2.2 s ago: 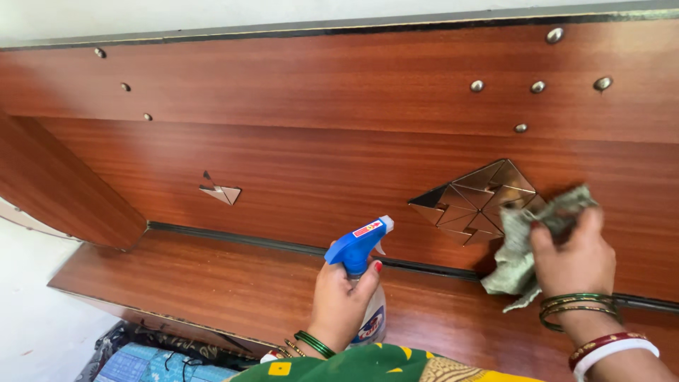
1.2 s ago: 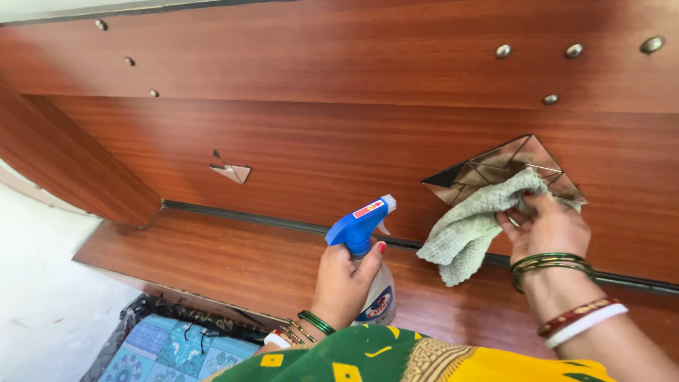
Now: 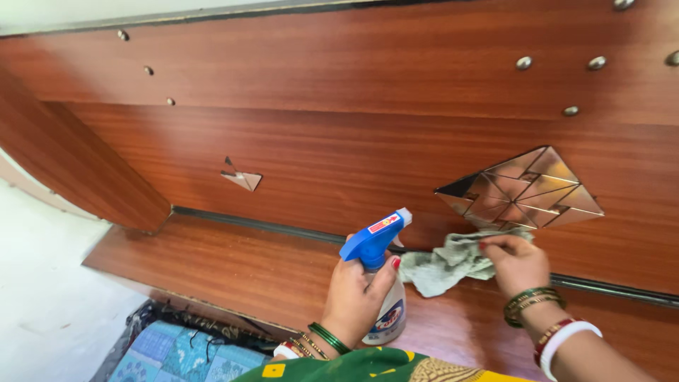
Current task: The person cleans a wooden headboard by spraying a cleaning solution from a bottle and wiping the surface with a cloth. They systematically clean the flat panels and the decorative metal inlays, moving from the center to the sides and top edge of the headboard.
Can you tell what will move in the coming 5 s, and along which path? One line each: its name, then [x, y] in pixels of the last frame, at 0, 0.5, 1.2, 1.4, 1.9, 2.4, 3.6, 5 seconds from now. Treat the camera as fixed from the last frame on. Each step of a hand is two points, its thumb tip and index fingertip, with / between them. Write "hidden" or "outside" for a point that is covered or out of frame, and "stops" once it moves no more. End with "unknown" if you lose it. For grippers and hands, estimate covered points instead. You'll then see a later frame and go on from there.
spray bottle with blue trigger head: [380, 279] [382, 281] [374, 278] [373, 279] [375, 277] [373, 278] [401, 276] [316, 281]
grey-green cloth: [456, 261] [541, 186] [650, 157] [553, 139] [615, 163] [494, 169] outside [645, 191]
left hand: [396, 261]/[388, 250] [398, 263]/[388, 251] [390, 260]/[378, 246] [390, 260]/[379, 249] [390, 259]/[380, 253] [389, 262]/[379, 252] [418, 260]/[412, 257] [325, 252]/[319, 255]
right hand: [487, 245]/[483, 241] [591, 150]/[592, 141] [672, 91]/outside [562, 80]/[605, 55] [645, 114]/[664, 84] [492, 145]/[500, 92] outside [650, 153]/outside

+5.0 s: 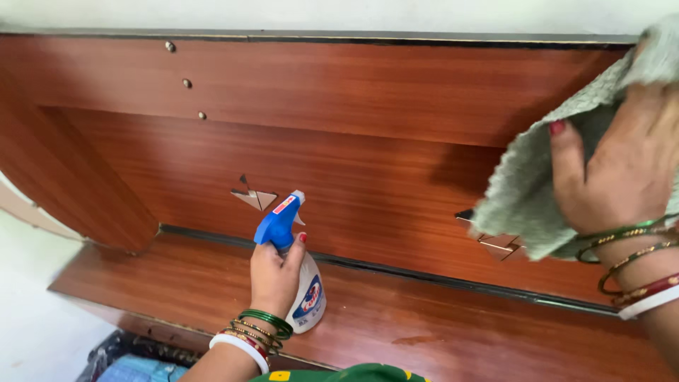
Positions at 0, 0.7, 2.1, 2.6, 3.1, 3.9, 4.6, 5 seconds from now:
spray bottle with blue trigger head: [294, 265] [275, 262] [283, 266] [285, 269] [277, 270] [288, 267] [292, 287] [234, 284]
grey-green cloth: [552, 170] [461, 153] [470, 142] [393, 152] [429, 117] [460, 91] [471, 75] [402, 90]
left hand: [303, 237]/[297, 242] [287, 238]/[280, 244] [298, 248]/[293, 242] [300, 250]/[295, 244] [292, 254]/[287, 254] [297, 241]/[282, 252] [307, 253]/[292, 254] [256, 249]/[242, 234]
right hand: [551, 139]/[620, 99] [475, 95]/[507, 51] [416, 161]/[448, 124] [361, 183]/[365, 144] [356, 150]/[378, 104] [365, 86]/[383, 5] [345, 88]/[387, 8] [314, 88]/[339, 18]

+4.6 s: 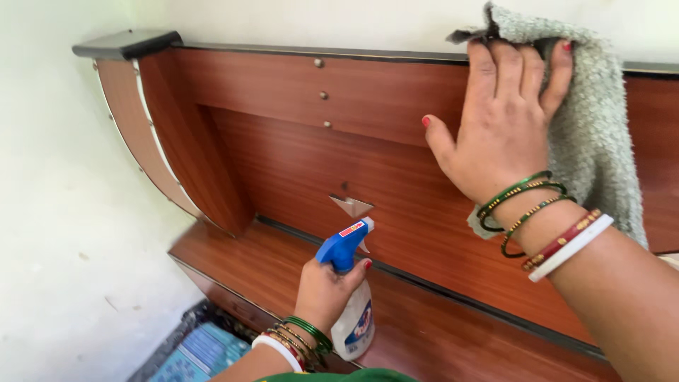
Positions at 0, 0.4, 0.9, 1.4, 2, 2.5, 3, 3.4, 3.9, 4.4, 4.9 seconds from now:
spray bottle with blue trigger head: [348, 291] [301, 272] [291, 271] [308, 270] [312, 269] [301, 263] [307, 273] [307, 266] [311, 268] [330, 272] [326, 273]
grey-green cloth: [573, 122] [487, 129] [469, 132] [502, 122] [493, 109] [489, 109] [394, 103] [446, 116] [483, 142] [380, 251] [387, 273]
left hand: [368, 263]/[355, 260] [325, 247]/[317, 231] [321, 251]/[317, 236] [321, 240]/[319, 232] [326, 237]/[313, 234] [318, 236]/[309, 236] [335, 254]/[323, 250] [335, 248]/[325, 234] [339, 251]/[325, 241] [358, 268]/[343, 264] [379, 267]/[358, 265]
right hand: [430, 119]/[487, 49] [401, 116]/[435, 57] [397, 127]/[424, 58] [426, 121]/[459, 64] [405, 126]/[421, 41] [391, 115]/[422, 49] [335, 114]/[347, 46] [393, 134]/[412, 86] [429, 157]/[440, 114] [395, 211]/[389, 200] [410, 232]/[397, 228]

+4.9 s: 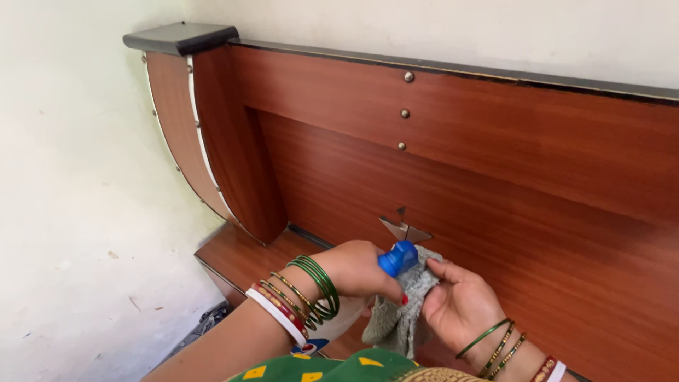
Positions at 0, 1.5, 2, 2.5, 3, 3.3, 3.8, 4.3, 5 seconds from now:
spray bottle with blue trigger head: [345, 302] [305, 290] [323, 286] [399, 281] [386, 280] [379, 281] [387, 277] [387, 281] [400, 292]
grey-green cloth: [407, 302] [386, 331] [387, 321] [456, 266] [498, 162] [454, 139] [596, 193] [448, 132] [458, 311]
left hand: [402, 300]/[379, 295] [429, 325]/[386, 309] [441, 299]/[392, 286] [419, 253]/[401, 242] [398, 252]/[386, 234] [396, 254]/[383, 229] [391, 249]/[387, 241] [398, 261]/[384, 246] [406, 270]/[403, 260]
right hand: [433, 260]/[418, 254] [419, 293]/[414, 292] [425, 284]/[419, 278] [473, 216]/[476, 210] [455, 91]/[452, 80] [404, 115]/[400, 86] [615, 149]/[627, 132] [405, 116]/[394, 80] [459, 274]/[443, 251]

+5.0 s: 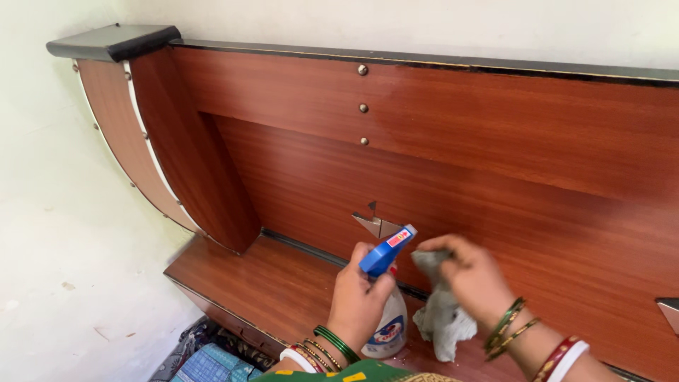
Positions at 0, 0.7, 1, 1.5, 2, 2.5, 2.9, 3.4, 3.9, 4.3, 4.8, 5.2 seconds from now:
spray bottle with blue trigger head: [385, 295] [397, 281] [391, 277] [392, 269] [389, 270] [393, 267] [376, 259] [329, 258] [295, 270] [299, 273] [320, 272] [314, 264]
grey-green cloth: [442, 305] [439, 338] [428, 338] [437, 329] [420, 326] [434, 323] [411, 316] [354, 308] [394, 195] [414, 166] [394, 169] [545, 140]
left hand: [389, 273]/[385, 263] [408, 252]/[414, 243] [409, 248]/[400, 229] [396, 227]/[381, 210] [401, 231]/[384, 199] [394, 230]/[375, 193] [383, 230]/[389, 203] [332, 229]/[347, 207] [320, 249]/[311, 231] [321, 250]/[311, 242] [332, 246]/[324, 236] [319, 236]/[313, 227]
right hand: [439, 269]/[422, 247] [382, 295]/[377, 254] [378, 285]/[376, 256] [370, 275]/[369, 230] [374, 279]/[369, 234] [374, 269]/[372, 237] [364, 266]/[365, 230] [340, 264]/[354, 224] [423, 147]/[424, 99] [385, 105]/[397, 52] [396, 110]/[382, 39] [521, 114]/[532, 44]

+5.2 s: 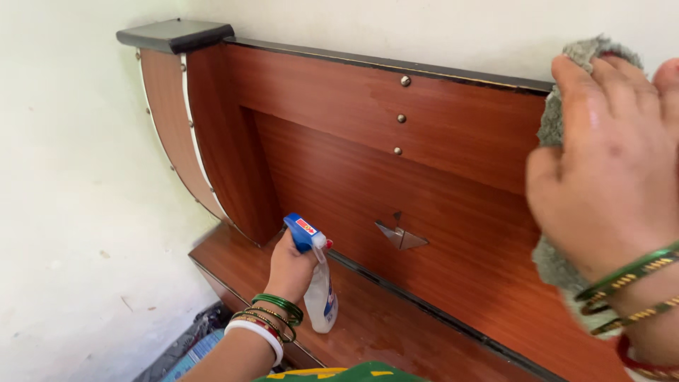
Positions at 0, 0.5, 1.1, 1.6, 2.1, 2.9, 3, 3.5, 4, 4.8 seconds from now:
spray bottle with blue trigger head: [316, 274] [281, 280] [286, 279] [273, 273] [281, 277] [277, 278] [278, 277] [274, 273] [272, 272] [281, 272]
grey-green cloth: [573, 175] [432, 140] [337, 121] [342, 145] [337, 144] [314, 171] [318, 173] [408, 209] [307, 160] [373, 147]
left hand: [324, 246]/[319, 236] [303, 252]/[294, 239] [309, 270]/[306, 253] [299, 264]/[293, 247] [300, 265]/[299, 247] [292, 264]/[291, 243] [291, 264]/[291, 239] [287, 260]/[283, 231] [287, 262]/[286, 236] [300, 259]/[296, 237]
right hand: [549, 144]/[567, 70] [356, 114]/[370, 68] [291, 106]/[282, 51] [311, 133]/[286, 128] [322, 103]/[290, 58] [288, 145]/[262, 126] [296, 148]/[271, 134] [426, 194]/[400, 148] [317, 144]/[294, 87] [396, 127]/[385, 78]

